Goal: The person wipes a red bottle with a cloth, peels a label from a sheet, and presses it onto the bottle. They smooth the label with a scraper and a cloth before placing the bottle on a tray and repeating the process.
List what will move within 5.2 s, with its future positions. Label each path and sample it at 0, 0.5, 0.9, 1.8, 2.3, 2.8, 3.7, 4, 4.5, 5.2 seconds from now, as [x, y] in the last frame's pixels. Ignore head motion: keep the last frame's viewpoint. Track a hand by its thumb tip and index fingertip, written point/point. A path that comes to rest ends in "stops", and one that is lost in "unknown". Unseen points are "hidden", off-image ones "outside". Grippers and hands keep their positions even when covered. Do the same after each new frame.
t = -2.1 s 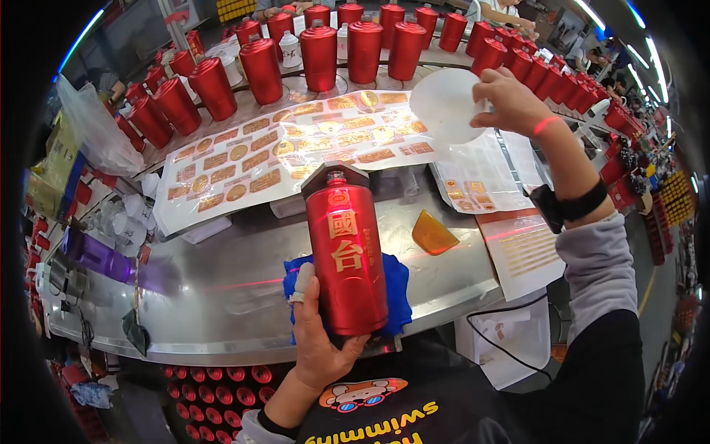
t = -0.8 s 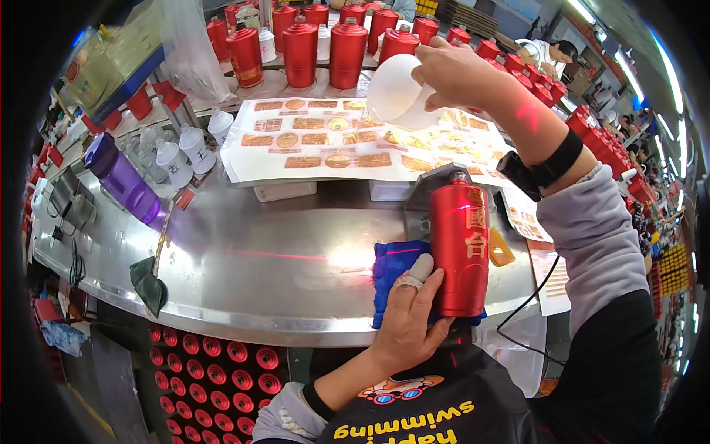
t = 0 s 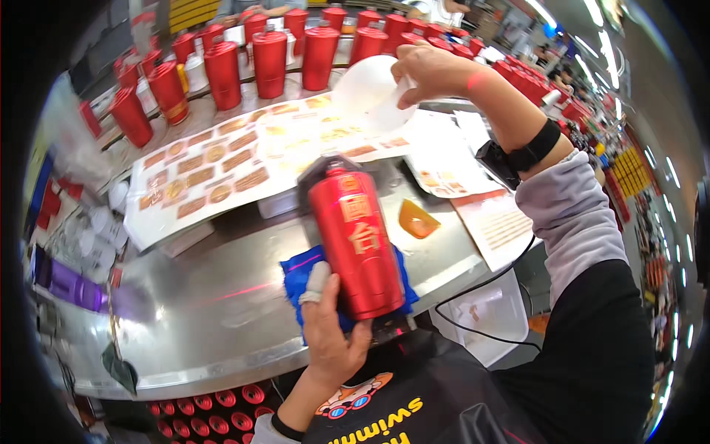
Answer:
red bottle with gold characters: [356, 242] [351, 246] [341, 248] [347, 253] [349, 247] [353, 243] stops
white plastic cup: [372, 94] [488, 155] [496, 133] [493, 113] stops
dark green scraper: hidden hidden hidden hidden [444, 179] hidden hidden hidden hidden [449, 246]
gold label with round emblem: [353, 97] [353, 97] [353, 97] [353, 97] [353, 97] [353, 97] [349, 90] [359, 102] [385, 89] [373, 276]
left hand: [363, 318]/[334, 277] [360, 322]/[317, 283] [344, 326]/[302, 290] [373, 331]/[319, 289] [370, 312]/[315, 267] [373, 310]/[318, 265] unknown
right hand: [407, 106]/[402, 82] [512, 170]/[506, 151] [515, 151]/[514, 135] [505, 121]/[511, 112] [450, 162]/[438, 144] [407, 105]/[410, 110] [364, 77]/[368, 76] [378, 97]/[385, 94] [375, 71]/[383, 66] [430, 259]/[432, 258]

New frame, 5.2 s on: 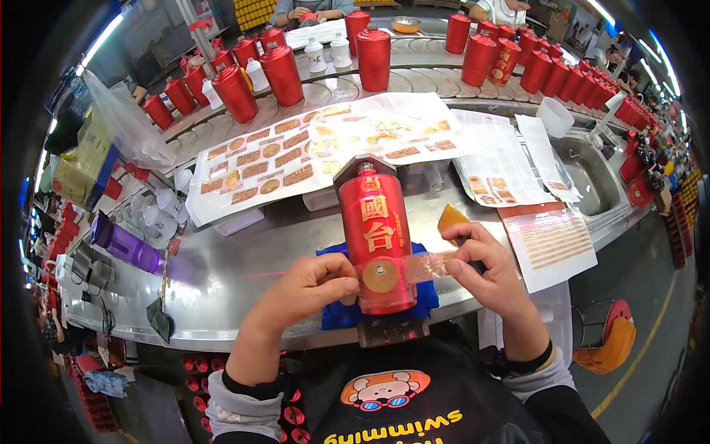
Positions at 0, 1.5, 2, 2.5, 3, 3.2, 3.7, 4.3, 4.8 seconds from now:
dark green scraper: [472, 255] [464, 262] [459, 265] [449, 262] hidden hidden hidden hidden [456, 268]
left hand: [355, 282]/[356, 288] [356, 277]/[354, 285] [358, 279]/[354, 287] [348, 271]/[335, 252] [376, 288]/[343, 238] [376, 292]/[342, 238] [380, 295]/[341, 237] [371, 294]/[338, 238] [387, 313]/[394, 283]
right hand: [448, 266]/[452, 266] [439, 266]/[443, 265] [435, 269]/[439, 268] [426, 267]/[426, 240] [403, 296]/[414, 235] [401, 297]/[411, 233] [393, 300]/[405, 233] [404, 300]/[409, 235] [457, 265]/[458, 220]

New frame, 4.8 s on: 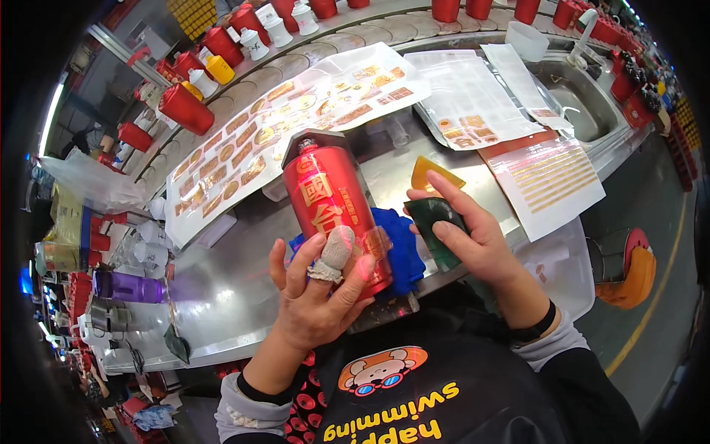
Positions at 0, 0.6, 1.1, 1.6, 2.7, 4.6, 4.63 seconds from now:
dark green scraper: [437, 231] [424, 262] [416, 269] [425, 261] [385, 300] [416, 247] [419, 244]
left hand: [369, 295]/[366, 262] [369, 300]/[362, 265] [369, 298]/[363, 264] [366, 294]/[383, 278] [349, 275]/[300, 226] [365, 297]/[310, 234] [369, 297]/[313, 235]
right hand: [438, 228]/[429, 176] [420, 254]/[400, 233] [412, 266]/[391, 245] [422, 256]/[403, 235] [406, 308]/[397, 301] [413, 231]/[414, 221] [415, 228]/[415, 218]

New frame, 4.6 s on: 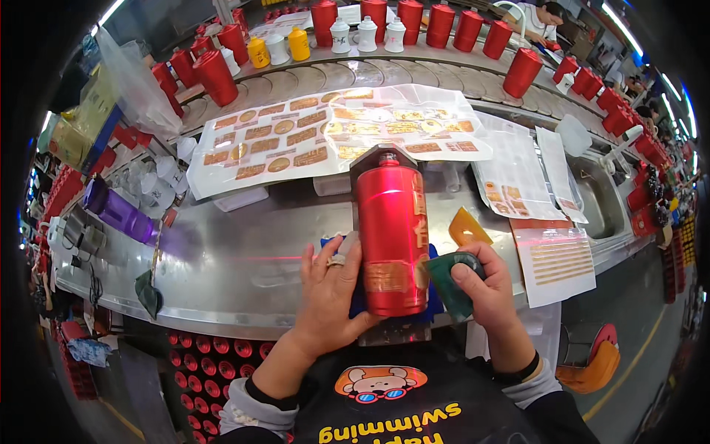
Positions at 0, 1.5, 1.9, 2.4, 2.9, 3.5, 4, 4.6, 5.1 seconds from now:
dark green scraper: [450, 282] [425, 227] [436, 249] hidden hidden hidden hidden hidden hidden
gold label with round emblem: [406, 275] [396, 276] [393, 278] [385, 278] [384, 277] [388, 279] [384, 279] [386, 278] [390, 279]
left hand: [385, 316]/[357, 242] [367, 282]/[361, 266] [365, 279]/[359, 279] [354, 277]/[353, 280] [357, 276]/[357, 277] [361, 279]/[357, 278] [359, 276]/[355, 278] [361, 272]/[360, 274] [355, 272]/[352, 276]
right hand: [454, 267]/[453, 259] [417, 241]/[405, 220] [439, 259]/[435, 225] [389, 280]/[424, 215] [389, 276]/[421, 216] [413, 264]/[426, 217] [396, 274]/[422, 218] [390, 277]/[424, 216] [419, 261]/[424, 217]

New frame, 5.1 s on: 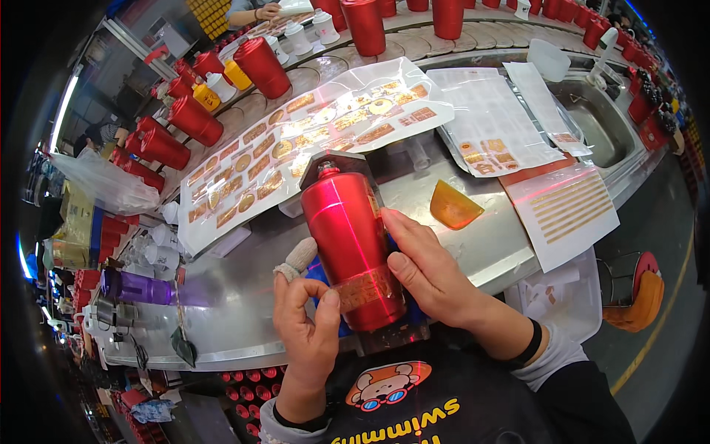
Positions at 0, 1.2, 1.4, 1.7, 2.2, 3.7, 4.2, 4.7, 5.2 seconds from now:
dark green scraper: hidden hidden hidden hidden hidden hidden [420, 239] [362, 274] [396, 269]
gold label with round emblem: [364, 290] [368, 285] [369, 285] [369, 284] [368, 283] [381, 282] [380, 278] [370, 289] [373, 281]
left hand: [327, 292]/[327, 295] [334, 286]/[332, 288] [364, 310]/[341, 282] [398, 327]/[332, 279] [384, 325]/[388, 302] [397, 328]/[368, 282] [390, 339]/[381, 313] [380, 314]/[323, 266] [388, 310]/[325, 264]

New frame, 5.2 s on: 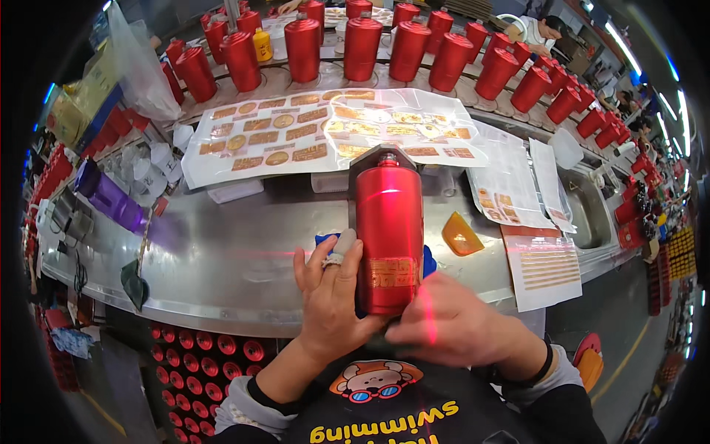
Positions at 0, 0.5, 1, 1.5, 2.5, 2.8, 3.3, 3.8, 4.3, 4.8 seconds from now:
dark green scraper: [422, 267] [435, 273] [438, 272] [440, 271] [445, 272] [456, 256] [443, 225] [444, 239] [454, 236] hidden
gold label with round emblem: [393, 273] [399, 273] [404, 271] [393, 272] [373, 273] [370, 272] [375, 274] [387, 274] [404, 276] [399, 278]
left hand: [392, 305]/[357, 243] [384, 261]/[354, 222] [389, 260]/[356, 220] [424, 316]/[419, 265] [392, 316]/[354, 248] [384, 308]/[350, 245] [385, 316]/[347, 243] [378, 274]/[356, 223] [395, 270]/[403, 256] [378, 274]/[395, 264]
right hand: [412, 317]/[405, 307] [444, 254]/[440, 249] [442, 254]/[436, 251] [445, 254]/[439, 252] [459, 256]/[453, 249] [462, 250]/[462, 220] [441, 255]/[427, 236] [438, 244]/[425, 224] [451, 238]/[436, 219] [424, 275]/[409, 252]

